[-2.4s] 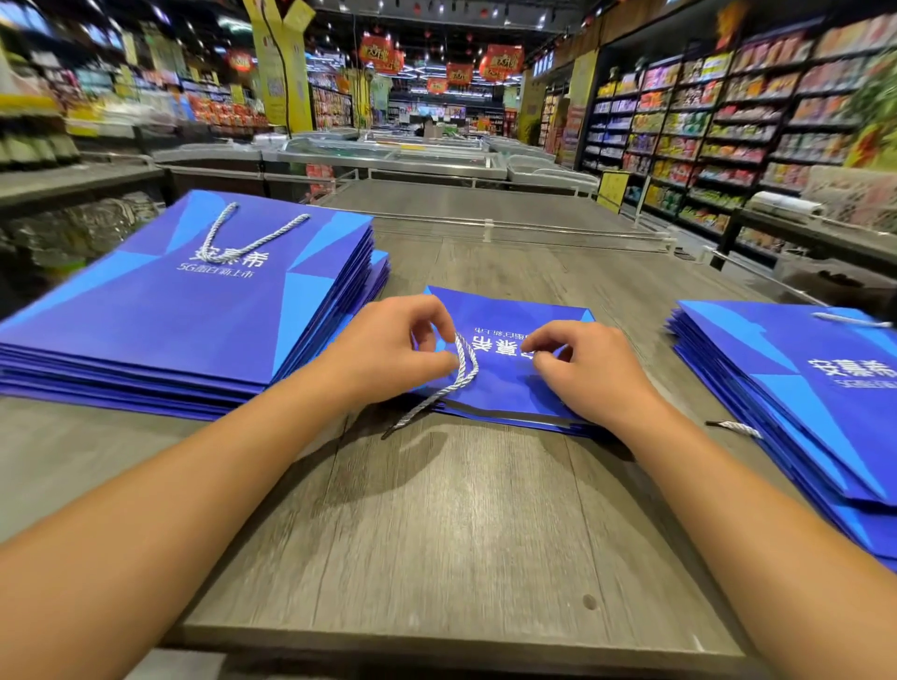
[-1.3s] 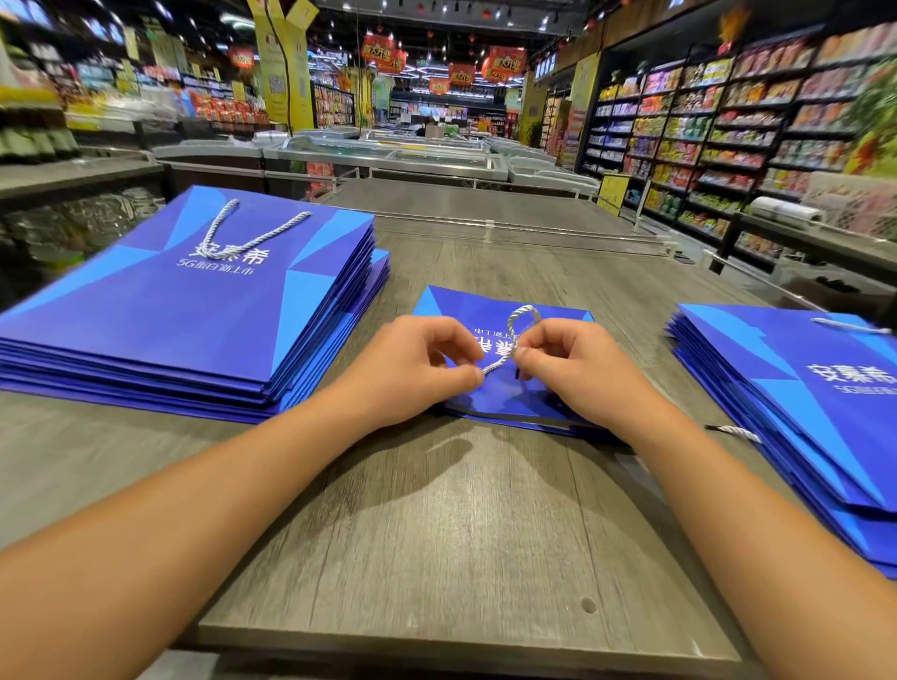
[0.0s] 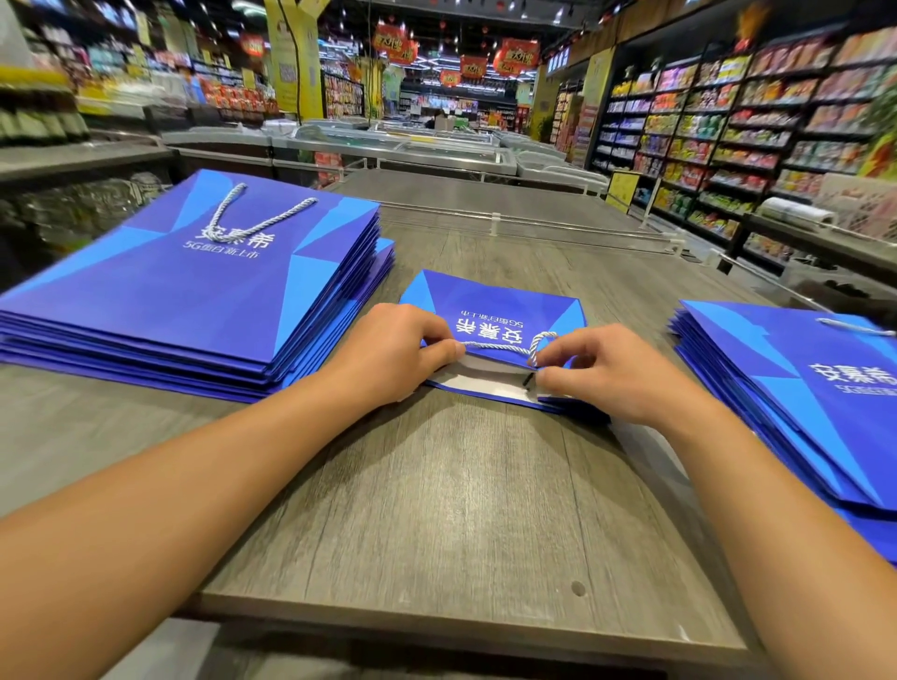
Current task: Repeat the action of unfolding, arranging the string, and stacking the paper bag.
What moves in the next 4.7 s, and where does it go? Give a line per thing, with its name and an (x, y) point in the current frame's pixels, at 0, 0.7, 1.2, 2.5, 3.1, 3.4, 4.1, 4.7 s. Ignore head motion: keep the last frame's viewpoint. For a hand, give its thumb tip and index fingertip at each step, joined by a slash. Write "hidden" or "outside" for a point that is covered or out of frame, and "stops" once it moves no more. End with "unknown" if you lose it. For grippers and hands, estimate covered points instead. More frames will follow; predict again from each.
blue paper bag with rope handles: (493, 336) (475, 334) (480, 334) (542, 377) (548, 374) (543, 371) (574, 396) (516, 351)
left hand: (464, 339)/(454, 352) (492, 359)/(483, 368) (479, 362)/(476, 373) (499, 392)/(463, 342) (499, 400)/(463, 343) (491, 386)/(454, 339) (505, 411)/(478, 348) (481, 374)/(438, 360)
right hand: (532, 376)/(533, 375) (513, 340)/(509, 363) (510, 332)/(520, 361) (554, 321)/(553, 324) (558, 335)/(550, 328) (561, 344)/(549, 323) (541, 344)/(539, 345) (568, 360)/(618, 345)

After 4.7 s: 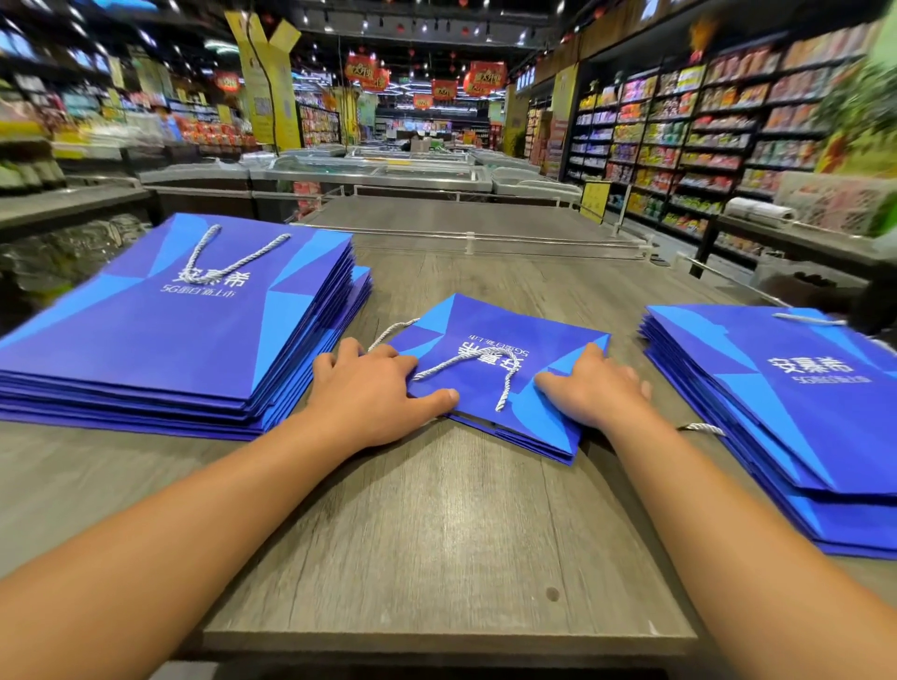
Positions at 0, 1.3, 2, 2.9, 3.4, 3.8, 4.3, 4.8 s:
blue paper bag with rope handles: (491, 367) (469, 227) (476, 358) (450, 343) (438, 340) (437, 339) (443, 340) (445, 339)
left hand: (456, 393)/(416, 382) (387, 293)/(404, 278) (454, 401)/(454, 373) (433, 376)/(423, 359) (490, 396)/(480, 394) (480, 384)/(475, 389) (453, 342)/(450, 357) (420, 381)/(412, 357)
right hand: (541, 371)/(589, 353) (509, 332)/(533, 280) (521, 364)/(512, 359) (531, 315)/(518, 301) (505, 320)/(503, 322) (511, 318)/(506, 315) (506, 329)/(502, 327) (495, 348)/(488, 349)

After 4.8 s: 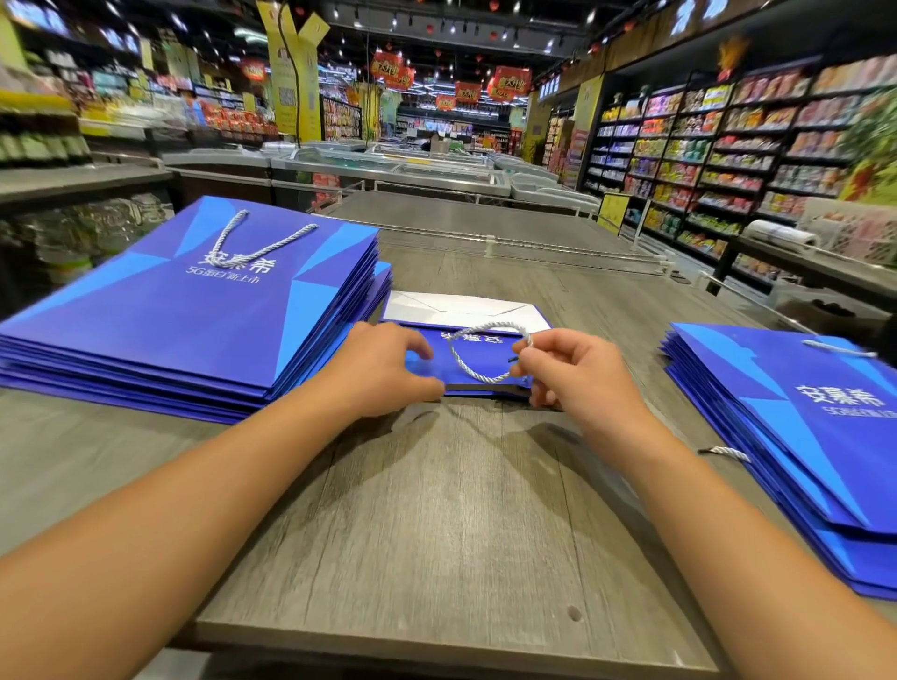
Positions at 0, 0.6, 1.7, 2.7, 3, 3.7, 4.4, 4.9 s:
blue paper bag with rope handles: (469, 342) (518, 361) (520, 364) (530, 364) (528, 369) (524, 382) (527, 398) (532, 397)
left hand: (441, 382)/(433, 357) (469, 392)/(472, 389) (476, 387)/(472, 393) (489, 365)/(472, 362) (465, 359)/(457, 370) (480, 388)/(438, 356) (484, 421)/(458, 358) (502, 421)/(466, 389)
right hand: (521, 354)/(515, 355) (508, 371)/(502, 370) (512, 378)/(497, 383) (505, 359)/(487, 357) (499, 349)/(484, 326) (521, 356)/(512, 361) (544, 334)/(543, 336) (563, 301)/(568, 284)

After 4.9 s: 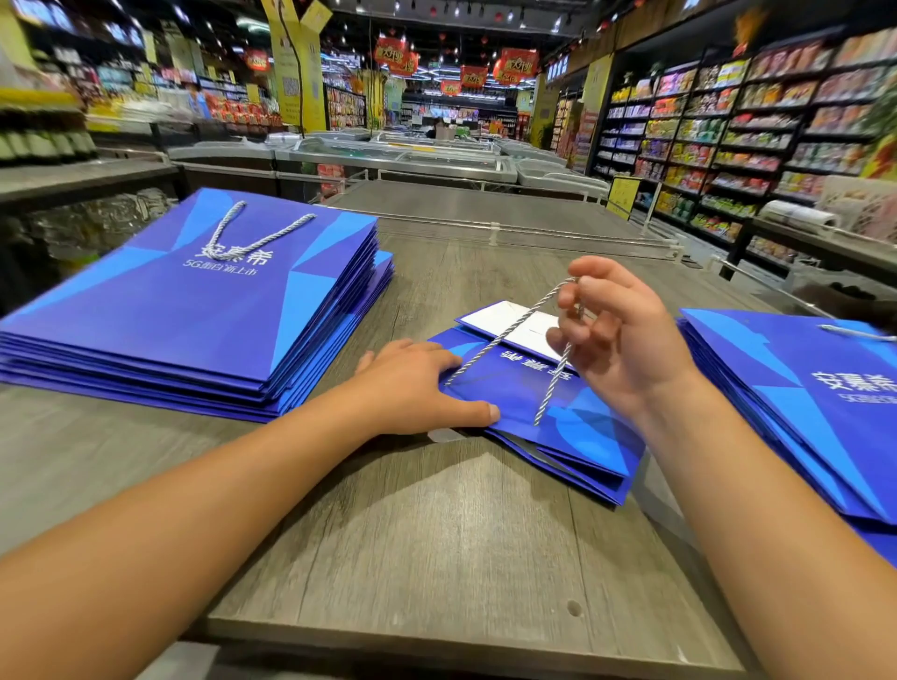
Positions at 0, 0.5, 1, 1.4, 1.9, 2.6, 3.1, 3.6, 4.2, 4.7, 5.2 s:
blue paper bag with rope handles: (533, 387) (526, 369) (511, 350) (513, 350) (513, 353) (512, 357) (512, 357) (521, 355) (540, 288) (520, 279) (492, 280)
left hand: (501, 412)/(467, 379) (477, 404)/(469, 367) (469, 376)/(443, 363) (494, 448)/(484, 380) (494, 459)/(477, 383) (475, 448)/(444, 382) (459, 440)/(413, 377) (406, 369)/(406, 356) (381, 181)/(392, 199) (408, 130)/(397, 84) (382, 293)/(347, 224)
right hand: (564, 287)/(569, 270) (562, 332)/(558, 313) (512, 396)/(501, 392) (510, 426)/(510, 375) (518, 455)/(533, 393) (576, 468)/(596, 409) (582, 459)/(623, 409) (657, 414)/(647, 389) (638, 342)/(660, 307) (670, 272)/(664, 276) (605, 297)/(651, 261)

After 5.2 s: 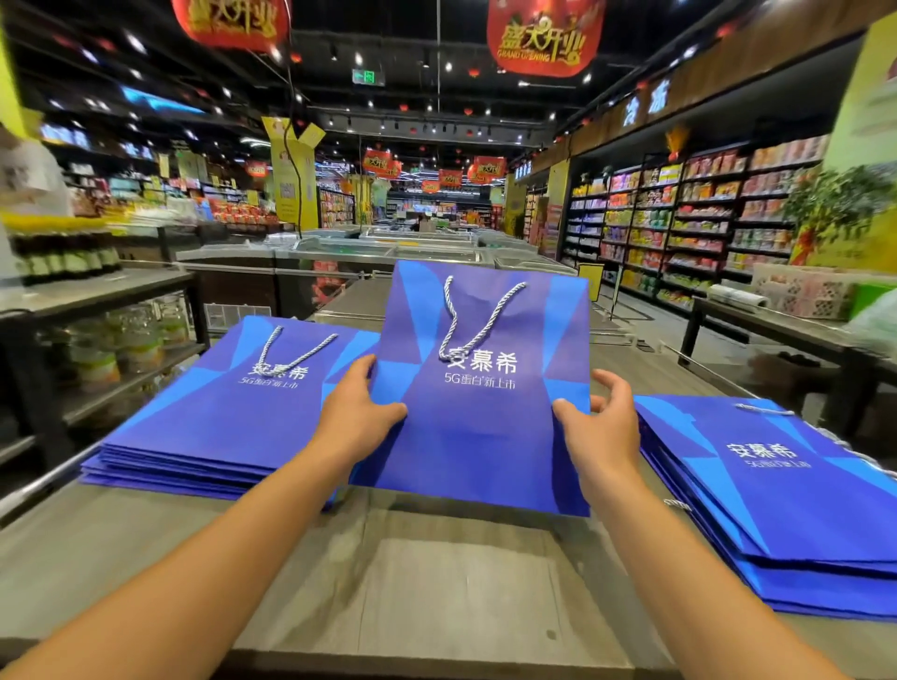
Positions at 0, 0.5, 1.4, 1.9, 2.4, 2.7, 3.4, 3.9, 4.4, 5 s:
blue paper bag with rope handles: (479, 381) (311, 355) (278, 390) (267, 381) stops
blue paper bag with rope handles: (771, 465) (771, 465) (771, 465) (771, 465) (732, 468) (677, 469) (592, 425) (494, 421) (476, 451) (464, 445)
left hand: (401, 402)/(373, 352) (218, 355)/(217, 320) (266, 383)/(253, 357) (508, 432)/(488, 391) (637, 473)/(603, 430) (577, 426)/(552, 423) (513, 409)/(523, 406) (536, 485)/(546, 475) (431, 477)/(445, 475) (450, 442)/(454, 441)
right hand: (560, 399)/(589, 371) (354, 371)/(393, 337) (337, 393)/(364, 368) (571, 433)/(588, 405) (686, 518)/(700, 477) (674, 564)/(662, 492) (695, 542)/(660, 494) (564, 458)/(559, 477) (568, 476)/(572, 448) (461, 478)/(469, 465)

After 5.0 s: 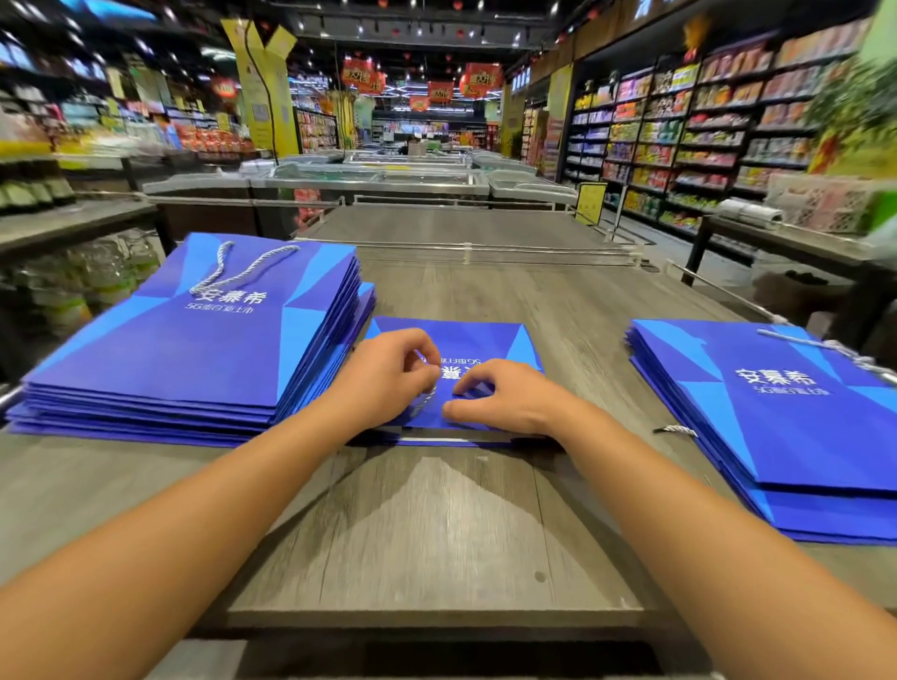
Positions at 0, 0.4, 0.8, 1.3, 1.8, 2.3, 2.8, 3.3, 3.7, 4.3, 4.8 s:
blue paper bag with rope handles: (448, 376) (462, 365) (464, 365) (456, 369) (463, 366) (468, 369) (461, 372) (456, 372) (467, 369) (455, 371) (453, 371)
left hand: (430, 372)/(434, 371) (437, 363)/(441, 358) (439, 357)/(441, 353) (437, 352)/(432, 346) (435, 365)/(435, 358) (393, 331)/(401, 319) (407, 331)/(411, 310) (401, 327)/(402, 315) (461, 396)/(454, 380) (456, 406)/(450, 398) (455, 399)/(447, 399)
right hand: (442, 411)/(453, 397) (460, 390)/(455, 391) (441, 376)/(453, 390) (437, 375)/(447, 384) (460, 373)/(462, 384) (464, 390)/(469, 395) (444, 371)/(458, 377) (434, 378)/(436, 388) (521, 360)/(518, 357) (493, 377)/(493, 381) (484, 383)/(480, 384)

